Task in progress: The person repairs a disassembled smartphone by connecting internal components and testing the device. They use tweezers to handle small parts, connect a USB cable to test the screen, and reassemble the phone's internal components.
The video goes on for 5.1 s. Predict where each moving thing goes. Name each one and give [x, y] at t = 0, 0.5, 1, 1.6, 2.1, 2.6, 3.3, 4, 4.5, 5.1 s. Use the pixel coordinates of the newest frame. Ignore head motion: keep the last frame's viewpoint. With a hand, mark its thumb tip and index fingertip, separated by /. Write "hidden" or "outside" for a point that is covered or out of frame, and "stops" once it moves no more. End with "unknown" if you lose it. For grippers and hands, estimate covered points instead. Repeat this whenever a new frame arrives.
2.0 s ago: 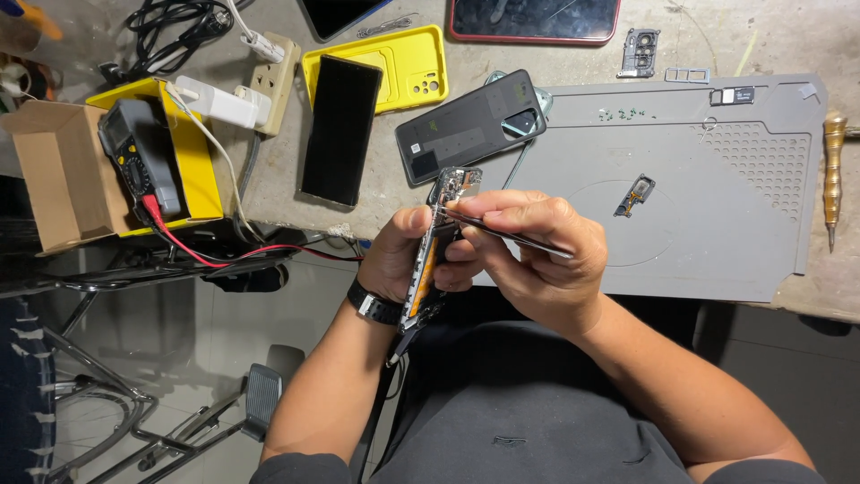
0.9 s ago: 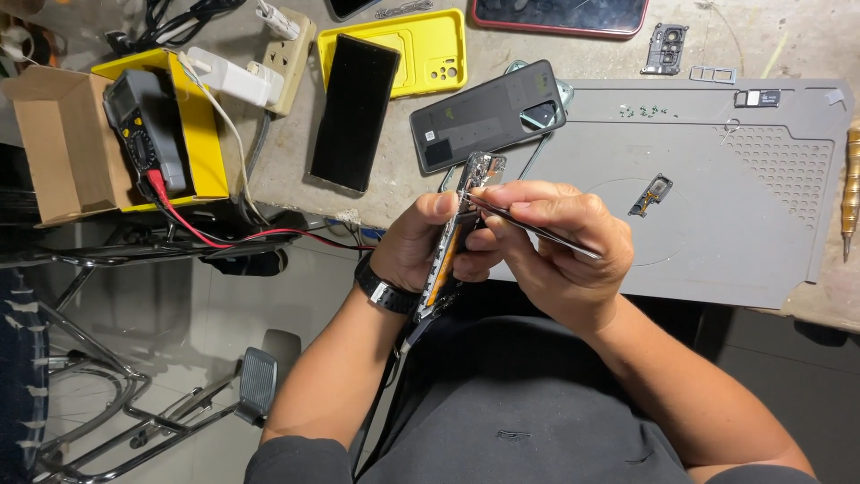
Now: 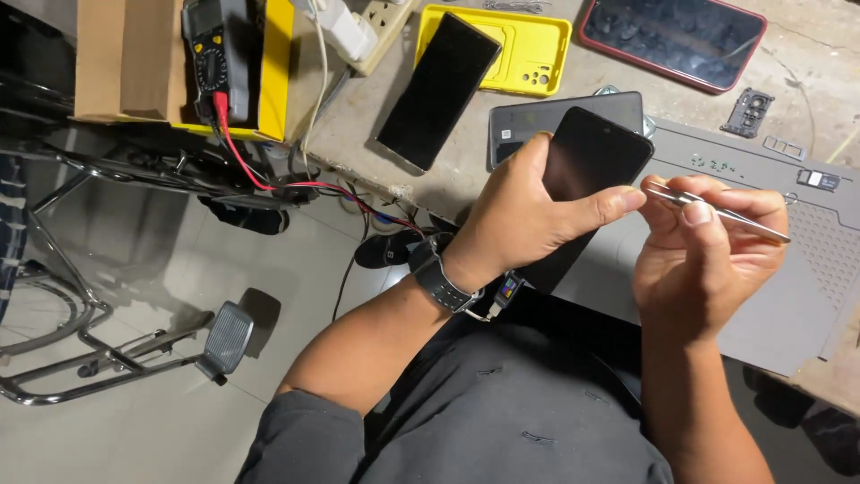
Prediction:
disassembled smartphone: [578, 195] [583, 200] [584, 202] [584, 204] [580, 203] [571, 247] [586, 246] [609, 262] [591, 193] [505, 137]
metal tweezers: [716, 212] [712, 215] [710, 217] [710, 219] [709, 203] [692, 209] [752, 214] [745, 208] [750, 222] [578, 244]
USB tester with white cable: [507, 290] [504, 293] [505, 293] [505, 294] [501, 293] hidden hidden hidden hidden [557, 239]
left hand: [632, 197]/[589, 169] [633, 208]/[566, 190] [634, 210]/[574, 187] [634, 212]/[570, 189] [628, 216]/[571, 188] [593, 298]/[579, 242] [588, 264]/[557, 272] [575, 272]/[564, 278] [599, 217]/[620, 213] [503, 113]/[546, 88]
right hand: [693, 207]/[715, 202] [689, 211]/[713, 203] [685, 211]/[712, 206] [683, 212]/[710, 207] [683, 198]/[727, 179] [680, 213]/[678, 198] [744, 216]/[739, 201] [732, 213]/[719, 187] [742, 234]/[730, 215] [541, 240]/[559, 224]

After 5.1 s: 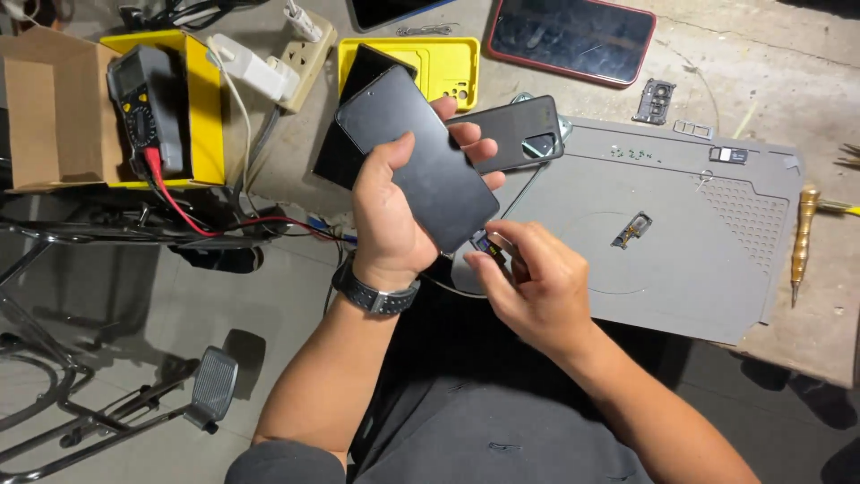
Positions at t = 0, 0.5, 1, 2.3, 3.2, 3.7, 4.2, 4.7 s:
disassembled smartphone: [418, 159] [413, 163] [405, 161] [392, 147] [424, 133] [423, 135] stops
left hand: [409, 138]/[450, 108] [407, 136]/[434, 102] [379, 131]/[426, 98] [340, 109]/[431, 87] [362, 113]/[447, 51] [361, 116]/[442, 54] [365, 120]/[445, 56] [419, 137]/[450, 56]
right hand: [474, 250]/[488, 233] [482, 242]/[493, 236] [479, 242]/[492, 233] [488, 259]/[481, 239] [480, 253]/[497, 242] stops

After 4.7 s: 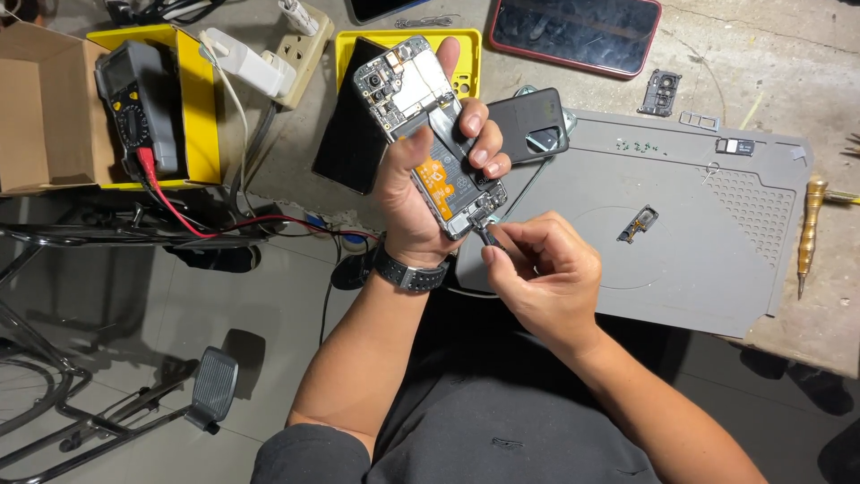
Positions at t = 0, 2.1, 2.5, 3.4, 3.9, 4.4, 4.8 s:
disassembled smartphone: [430, 138] [499, 164] [509, 167] [517, 193] [541, 207] [548, 224] [551, 228]
metal tweezers: [511, 243] hidden [753, 306] [633, 237] [664, 214] [640, 202] [645, 212]
USB tester with white cable: [490, 241] [502, 273] [501, 275] [495, 293] [505, 302] [503, 310] [498, 310]
left hand: [426, 135]/[456, 50] [490, 159]/[541, 151] [500, 167]/[551, 161] [520, 195]/[566, 200] [549, 207]/[587, 204] [558, 231]/[587, 185] [560, 241]/[587, 201]
right hand: [490, 247]/[500, 237] outside [642, 273]/[632, 266] [642, 226]/[599, 223] [755, 215]/[683, 198] [603, 204]/[624, 194] [608, 207]/[640, 203]

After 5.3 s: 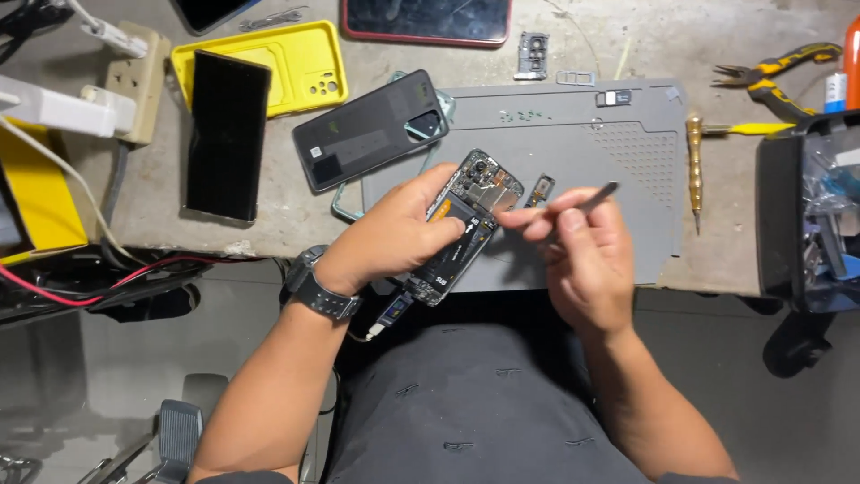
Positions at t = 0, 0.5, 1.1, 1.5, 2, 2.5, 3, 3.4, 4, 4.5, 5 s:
disassembled smartphone: [461, 229] [478, 232] [496, 223] [487, 227] [469, 228] stops
metal tweezers: [580, 210] [654, 197] [610, 207] [566, 225] [550, 221] [542, 215] stops
USB tester with white cable: [395, 311] [398, 304] [398, 294] [397, 287] [397, 279] stops
left hand: [461, 221]/[487, 165] [477, 237]/[495, 166] [479, 231]/[497, 180] [479, 229]/[489, 182] [501, 291]/[503, 266] [509, 299]/[508, 254] [511, 300]/[509, 255] stops
right hand: [572, 214]/[560, 209] [664, 187]/[640, 181] [612, 204]/[597, 192] [535, 215]/[552, 207] [531, 206]/[531, 202] [525, 201]/[529, 199] stops

